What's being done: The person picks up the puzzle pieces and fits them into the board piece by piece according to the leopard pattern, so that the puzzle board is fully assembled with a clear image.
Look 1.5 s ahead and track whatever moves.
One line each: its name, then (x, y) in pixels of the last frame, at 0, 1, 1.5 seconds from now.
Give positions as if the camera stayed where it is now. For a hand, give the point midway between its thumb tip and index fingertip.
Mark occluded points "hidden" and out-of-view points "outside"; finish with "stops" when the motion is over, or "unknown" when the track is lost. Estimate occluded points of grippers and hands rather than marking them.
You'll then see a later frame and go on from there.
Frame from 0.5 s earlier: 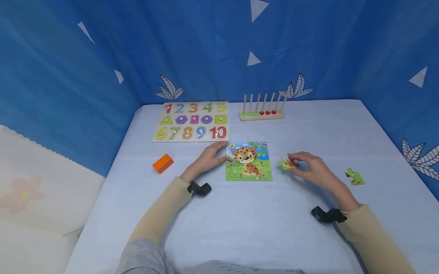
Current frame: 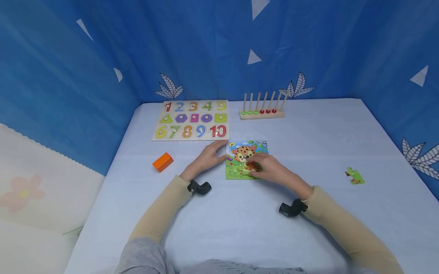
right hand: (248, 169) (255, 162) (352, 162)

